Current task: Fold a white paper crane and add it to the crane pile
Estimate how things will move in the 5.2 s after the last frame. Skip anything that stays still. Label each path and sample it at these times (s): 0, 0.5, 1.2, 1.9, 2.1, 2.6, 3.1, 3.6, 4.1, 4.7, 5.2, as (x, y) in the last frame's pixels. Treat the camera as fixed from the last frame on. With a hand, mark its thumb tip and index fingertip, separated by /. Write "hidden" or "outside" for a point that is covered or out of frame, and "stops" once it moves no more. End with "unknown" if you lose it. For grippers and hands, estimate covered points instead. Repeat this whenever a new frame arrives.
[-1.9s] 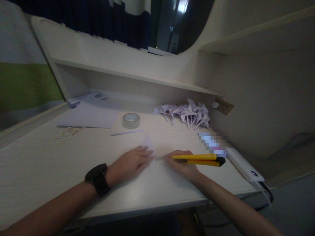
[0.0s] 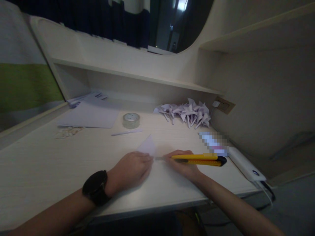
folded white paper triangle: (146, 149) (146, 150) (146, 150) (148, 149) (148, 149) (147, 169) (149, 172) (147, 172) (145, 172) stops
left hand: (151, 167)/(155, 164) (151, 167)/(155, 164) (151, 168)/(154, 165) (148, 162)/(152, 157) (148, 163)/(152, 159) (151, 166)/(157, 159) stops
right hand: (167, 158)/(166, 159) (168, 158)/(166, 159) (167, 158)/(166, 159) (170, 154)/(169, 154) (170, 153)/(169, 153) (170, 153)/(169, 153) (169, 154)/(169, 155) stops

